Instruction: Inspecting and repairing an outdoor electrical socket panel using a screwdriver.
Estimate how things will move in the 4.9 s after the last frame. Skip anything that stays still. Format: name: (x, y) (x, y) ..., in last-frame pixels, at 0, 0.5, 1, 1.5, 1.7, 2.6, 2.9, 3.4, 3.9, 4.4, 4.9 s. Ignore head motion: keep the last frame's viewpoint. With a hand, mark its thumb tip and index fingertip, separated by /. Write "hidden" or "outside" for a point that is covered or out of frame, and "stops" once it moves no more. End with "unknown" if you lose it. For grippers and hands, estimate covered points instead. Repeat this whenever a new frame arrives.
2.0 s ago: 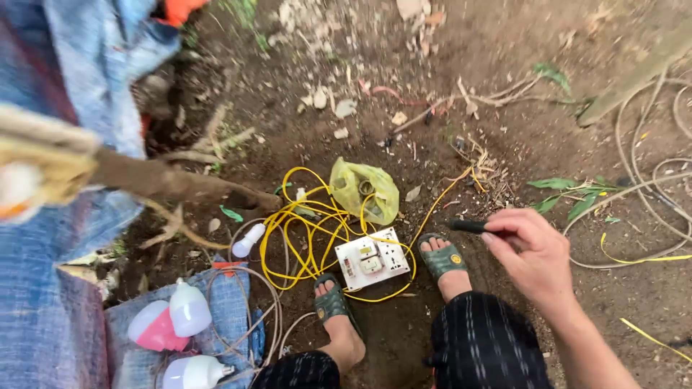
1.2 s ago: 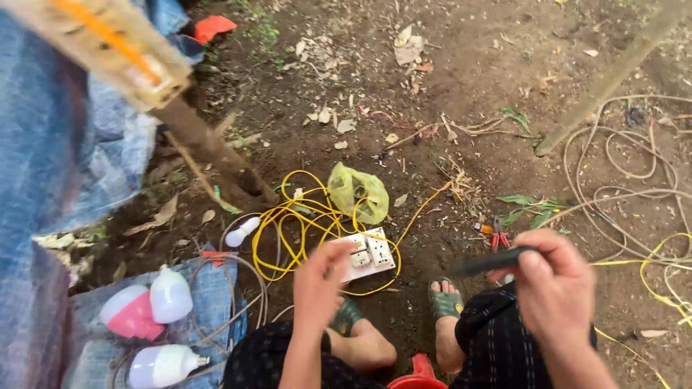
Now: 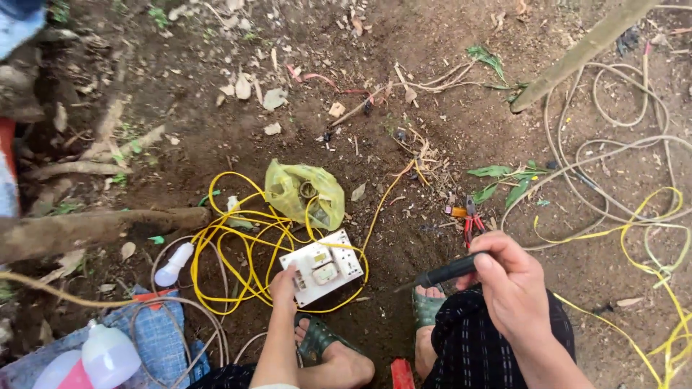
white electrical socket panel: (321, 268) (308, 267) (264, 316) (310, 334) (316, 308) (308, 288) (313, 285) (307, 284) (308, 288) (294, 290) (232, 307)
black-handled screwdriver: (450, 270) (479, 285) (346, 253) (371, 272) (384, 263) (375, 270) (377, 269) (388, 265) (391, 268) (419, 273) hidden
small white switch module: (320, 257) (313, 257) (287, 312) (314, 311) (326, 287) (343, 264) (350, 260) (364, 256) (351, 249) (377, 237) (364, 228)
left hand: (295, 263)/(298, 270) (281, 257)/(283, 251) (251, 277)/(246, 278) (256, 229)/(254, 202) (213, 266)/(162, 249) (297, 280)/(307, 262) (299, 280)/(308, 261) (287, 276)/(296, 253) (294, 281)/(310, 257) (268, 288)/(292, 261) (202, 323)/(228, 290)
right hand: (477, 257)/(471, 252) (480, 252)/(474, 266) (320, 285)/(319, 239) (332, 294)/(333, 291) (343, 275)/(344, 273) (349, 283)/(339, 233) (352, 279)/(344, 239) (360, 272)/(352, 229) (363, 268)/(355, 225) (397, 250)/(378, 214) (367, 240)/(370, 218)

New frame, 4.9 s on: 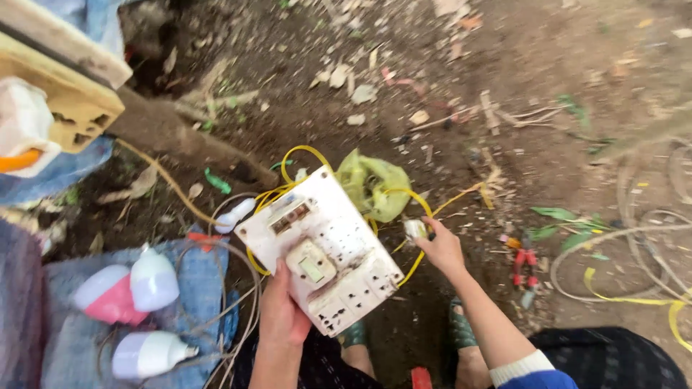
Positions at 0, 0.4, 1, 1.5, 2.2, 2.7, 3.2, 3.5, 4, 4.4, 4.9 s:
white electrical socket panel: (320, 251) (316, 248) (356, 247) (367, 248) (367, 257) (364, 257) (369, 252) (381, 259) (366, 249) (391, 278) (384, 267)
small white switch module: (415, 230) (424, 258) stops
left hand: (283, 260)/(302, 242) (283, 249)/(293, 235) (327, 230)/(344, 231) (347, 235)/(360, 234) (358, 243)/(365, 242) (348, 239)/(357, 236) (358, 238)/(363, 236) (379, 255)/(380, 253) (361, 255)/(361, 241) (386, 278)/(388, 273) (378, 268)/(379, 258)
right hand: (419, 241)/(424, 222) (424, 258)/(434, 238) (419, 242)/(364, 232) (438, 250)/(385, 247) (441, 243)/(393, 228) (461, 232)/(412, 203) (439, 246)/(386, 226) (426, 251)/(381, 232) (454, 215)/(455, 215) (397, 245)/(405, 211) (417, 225)/(418, 205)

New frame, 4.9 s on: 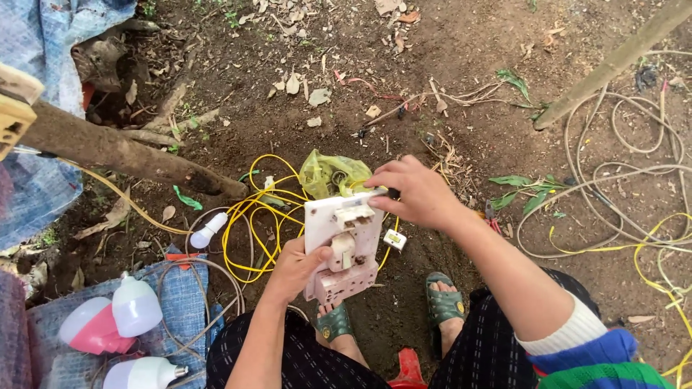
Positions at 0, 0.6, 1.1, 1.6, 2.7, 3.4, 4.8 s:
white electrical socket panel: (344, 246) (346, 256) (340, 249) (338, 245) (328, 238) (322, 227) (340, 226)
black-handled screwdriver: hidden (380, 210) (382, 206) (385, 201) (393, 182) (389, 215) (374, 195)
left hand: (336, 247)/(339, 240) (342, 256)/(345, 253) (328, 255)/(335, 248) (328, 252)/(333, 241) (315, 237)/(322, 222) (309, 226)/(314, 216) (339, 234)/(338, 233)
right hand: (368, 203)/(368, 185) (366, 216)/(363, 208) (394, 201)/(384, 180) (384, 198)/(375, 197) (400, 179)/(390, 173) (376, 217)/(373, 214) (368, 192)/(366, 190)

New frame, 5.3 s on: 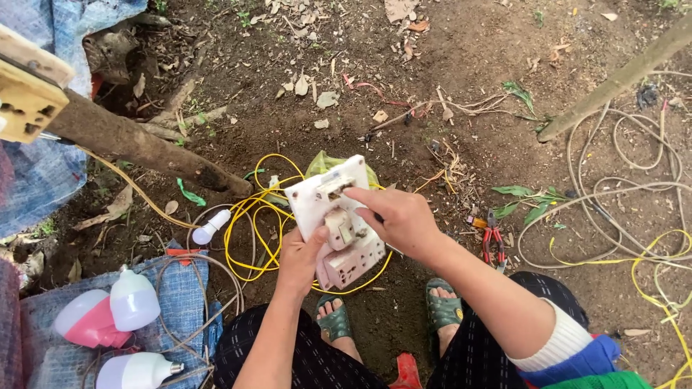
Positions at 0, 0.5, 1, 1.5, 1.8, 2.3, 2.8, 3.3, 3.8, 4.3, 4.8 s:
white electrical socket panel: (336, 221) (352, 232) (347, 229) (351, 235) (351, 238) (355, 229) (346, 238) (361, 237) (353, 247) (374, 214) (363, 243)
black-handled screwdriver: (377, 216) (396, 206) (413, 196) (411, 198) (410, 200) (408, 202) (387, 226) (402, 219) (389, 234) (426, 193) (405, 212)
left hand: (335, 225)/(338, 222) (349, 234)/(351, 231) (346, 229)/(347, 231) (363, 237)/(351, 250) (364, 235)/(351, 252) (329, 219)/(345, 223) (353, 237)/(310, 203) (338, 234)/(322, 205) (352, 240)/(307, 197) (294, 211)/(301, 217) (330, 221)/(308, 188)
right hand: (362, 207)/(350, 192) (357, 213)/(362, 215) (393, 188)/(394, 191) (362, 213)/(363, 207) (361, 205)/(362, 208) (379, 208)/(374, 196) (361, 235)/(369, 229) (376, 233)/(381, 227) (366, 244)/(369, 240) (393, 202)/(392, 191) (373, 227)/(373, 221)

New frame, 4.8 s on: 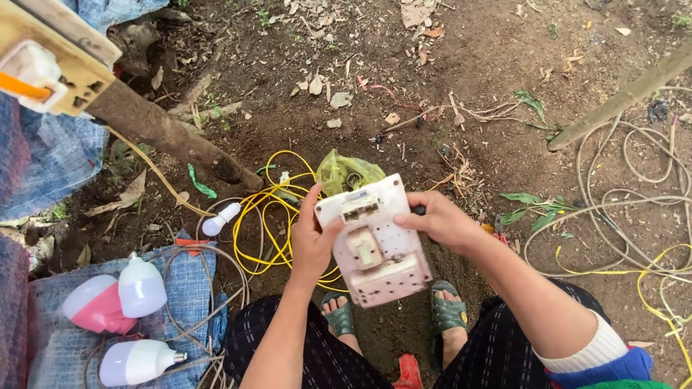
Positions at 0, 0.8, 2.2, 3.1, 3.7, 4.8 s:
white electrical socket panel: (374, 240) (386, 234) (373, 237) (357, 218) (349, 223) (325, 210)
black-handled screwdriver: (417, 211) (435, 203) (421, 219) (427, 216) hidden hidden
left hand: (342, 217)/(321, 184) (359, 232)/(321, 193) (358, 240)/(317, 190) (324, 210)/(343, 206) (327, 215)/(335, 209) (293, 213)/(302, 203)
right hand: (385, 224)/(385, 219) (399, 217)/(397, 212) (389, 231)/(390, 223) (397, 221)/(403, 174) (360, 273)/(355, 210) (352, 270)/(345, 217)

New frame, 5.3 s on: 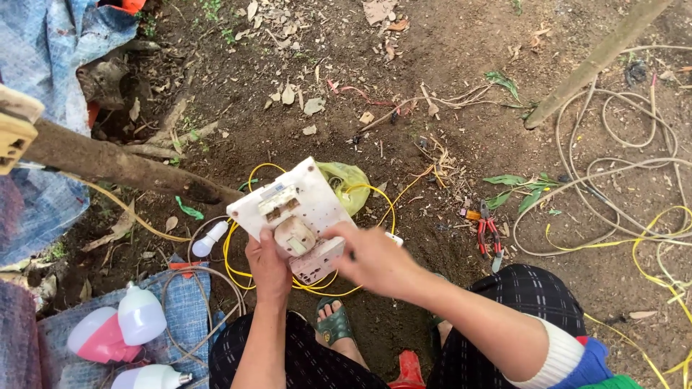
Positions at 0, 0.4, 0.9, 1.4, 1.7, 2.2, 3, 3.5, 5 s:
white electrical socket panel: (295, 220) (299, 220) (302, 222) (311, 225) (326, 243) (333, 242) (330, 238) (339, 239) (338, 240)
left hand: (260, 227)/(270, 212) (288, 231)/(282, 225) (283, 228)/(289, 222) (280, 226)/(290, 218) (293, 239)/(316, 227) (310, 248)/(302, 216) (313, 240)/(300, 210) (307, 256)/(281, 211) (302, 260)/(306, 210)
right hand: (339, 260)/(323, 240) (364, 200)/(366, 196) (336, 257)/(327, 248) (354, 226)/(348, 216) (360, 250)/(353, 228) (365, 249)/(357, 232) (358, 247)/(359, 238) (366, 238)/(360, 230) (366, 240)/(357, 230)

